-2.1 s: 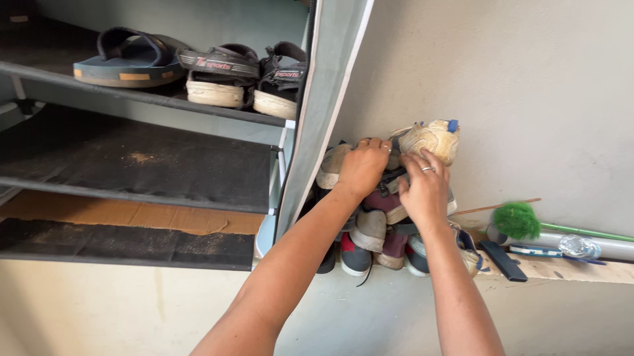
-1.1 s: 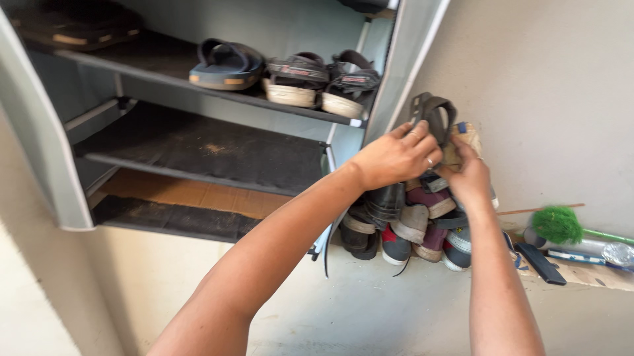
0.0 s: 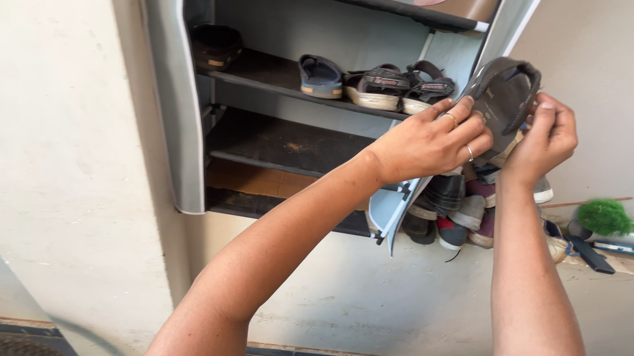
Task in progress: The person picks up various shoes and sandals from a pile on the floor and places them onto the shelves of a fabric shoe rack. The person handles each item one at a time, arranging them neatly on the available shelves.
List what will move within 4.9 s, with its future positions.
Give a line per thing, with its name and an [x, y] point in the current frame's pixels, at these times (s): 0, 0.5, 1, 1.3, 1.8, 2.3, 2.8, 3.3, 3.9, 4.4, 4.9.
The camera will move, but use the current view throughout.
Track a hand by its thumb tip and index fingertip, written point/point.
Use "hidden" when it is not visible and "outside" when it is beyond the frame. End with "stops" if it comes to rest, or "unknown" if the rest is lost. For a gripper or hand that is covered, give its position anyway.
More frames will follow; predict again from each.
dark brown flip-flop: [498, 104] [410, 77] [298, 68] [275, 68] [266, 70] [270, 76] [274, 76] [274, 74] [276, 75] [273, 79] [266, 76]
dark brown flip-flop: [216, 46] [216, 46] [216, 46] [216, 46] [216, 46] [230, 58] [229, 58] [229, 59] [238, 59] [230, 54] [227, 51]
left hand: [464, 149]/[483, 133] [385, 122]/[393, 108] [288, 104]/[291, 88] [277, 95]/[279, 82] [268, 90]/[268, 80] [262, 102]/[246, 63] [252, 101]/[243, 69] [260, 88]/[245, 75] [258, 87]/[241, 71] [247, 74]/[239, 66] [255, 73]/[239, 61]
right hand: [550, 102]/[538, 97] [455, 74]/[450, 65] [325, 83]/[327, 73] [297, 88]/[298, 76] [277, 93]/[281, 77] [276, 94]/[280, 80] [266, 95]/[280, 80] [264, 96]/[274, 79] [265, 99]/[275, 81] [263, 94]/[272, 80] [253, 89]/[279, 59]

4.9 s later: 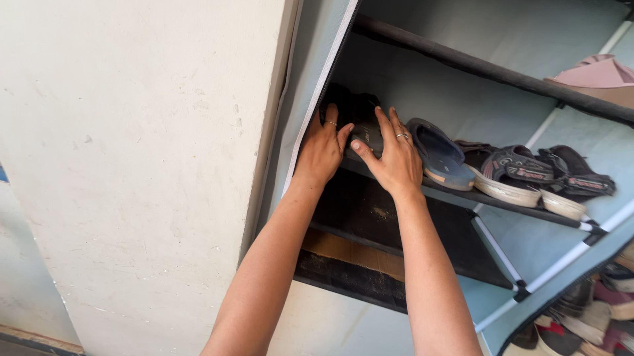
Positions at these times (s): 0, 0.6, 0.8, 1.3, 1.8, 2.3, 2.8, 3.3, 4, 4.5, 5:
dark brown flip-flop: [364, 129] [356, 110] stops
left hand: [352, 124]/[332, 106] [371, 148]/[361, 119] [406, 174]/[399, 144] [508, 241]/[508, 211] outside [633, 282]/outside outside/[621, 236] outside/[626, 209] outside/[629, 233] outside outside
right hand: [349, 144]/[380, 108] [386, 191]/[398, 149] [413, 208]/[413, 174] [514, 239]/[516, 223] outside outside outside outside outside outside outside

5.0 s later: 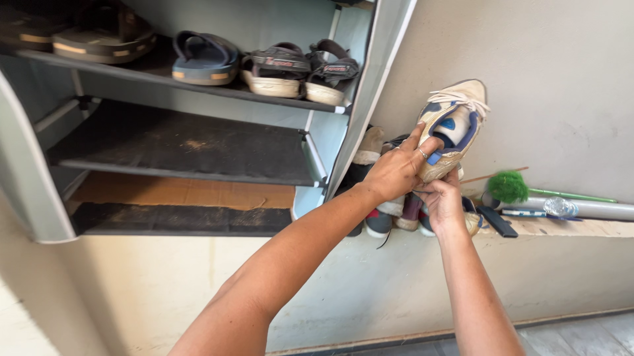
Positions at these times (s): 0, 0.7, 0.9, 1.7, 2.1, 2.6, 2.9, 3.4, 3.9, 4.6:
beige sneaker with blue trim: [451, 129] [415, 161] [372, 172] [181, 181] [144, 151] [103, 135] [101, 133] [112, 132] [116, 129] [107, 128]
left hand: [420, 185]/[439, 145] [350, 228]/[374, 190] [305, 239]/[321, 199] [149, 251]/[153, 194] [144, 208]/[128, 157] [111, 170]/[97, 129] [105, 162]/[88, 119] [113, 162]/[78, 130] [122, 159]/[90, 139] [106, 162]/[90, 145]
right hand: [428, 186]/[440, 151] [372, 229]/[403, 184] [326, 235]/[365, 191] [174, 241]/[210, 195] [162, 208]/[183, 189] [144, 192]/[157, 159] [137, 189]/[149, 157] [130, 174]/[146, 147] [140, 172]/[144, 144] [141, 178]/[144, 148]

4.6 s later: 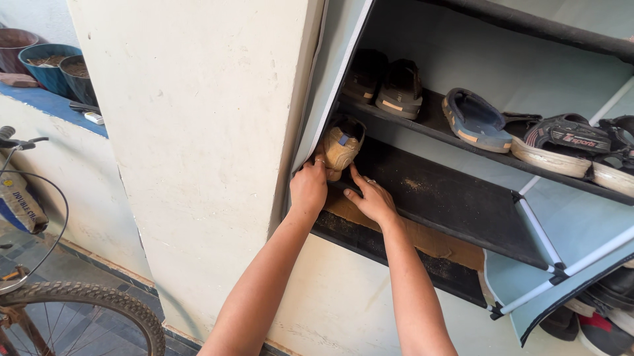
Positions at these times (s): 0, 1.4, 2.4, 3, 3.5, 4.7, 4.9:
blue-grey sneaker with beige heel: outside outside outside outside [629, 243] outside outside
left hand: [326, 171]/[320, 153] [445, 220]/[450, 208] [616, 289]/[624, 275] [603, 259]/[585, 212] [594, 252]/[589, 202] outside outside
right hand: [344, 191]/[352, 163] [497, 248]/[496, 231] outside [619, 271]/[623, 263] [595, 253]/[597, 242] [602, 269]/outside outside

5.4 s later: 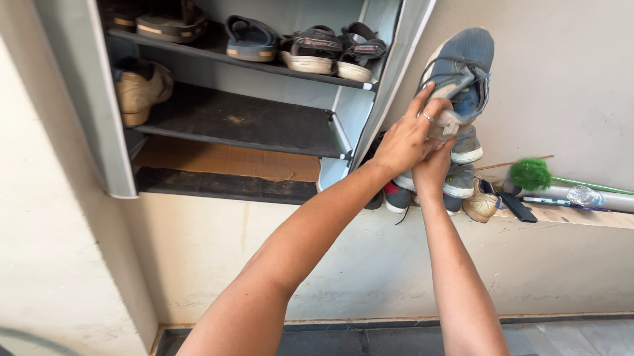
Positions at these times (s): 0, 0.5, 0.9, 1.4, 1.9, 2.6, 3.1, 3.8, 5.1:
blue-grey sneaker with beige heel: [456, 84] [384, 19] outside outside outside outside outside outside outside
left hand: [438, 147]/[447, 106] [377, 105]/[372, 37] [262, 6]/outside outside outside outside outside outside outside
right hand: [417, 140]/[447, 126] [348, 109]/[382, 75] [234, 42]/outside outside outside outside outside outside outside

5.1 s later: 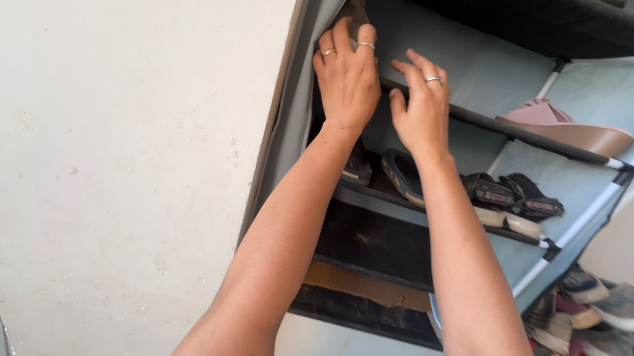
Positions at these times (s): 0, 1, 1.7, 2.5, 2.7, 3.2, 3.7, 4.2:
grey sneaker with white sole: [616, 307] [616, 307] [616, 307] [616, 307] [616, 307] [614, 304] [604, 306] [601, 309]
left hand: [360, 60]/[365, 31] [564, 171]/[597, 139] outside [616, 279]/[633, 265] [600, 284]/[616, 272] [607, 304]/[613, 283] [605, 291]/[601, 269] [601, 305]/[591, 278]
right hand: [396, 93]/[396, 66] [596, 182]/[594, 161] outside outside outside [610, 320]/[629, 307] [609, 324]/[623, 310] [616, 326]/[620, 315]

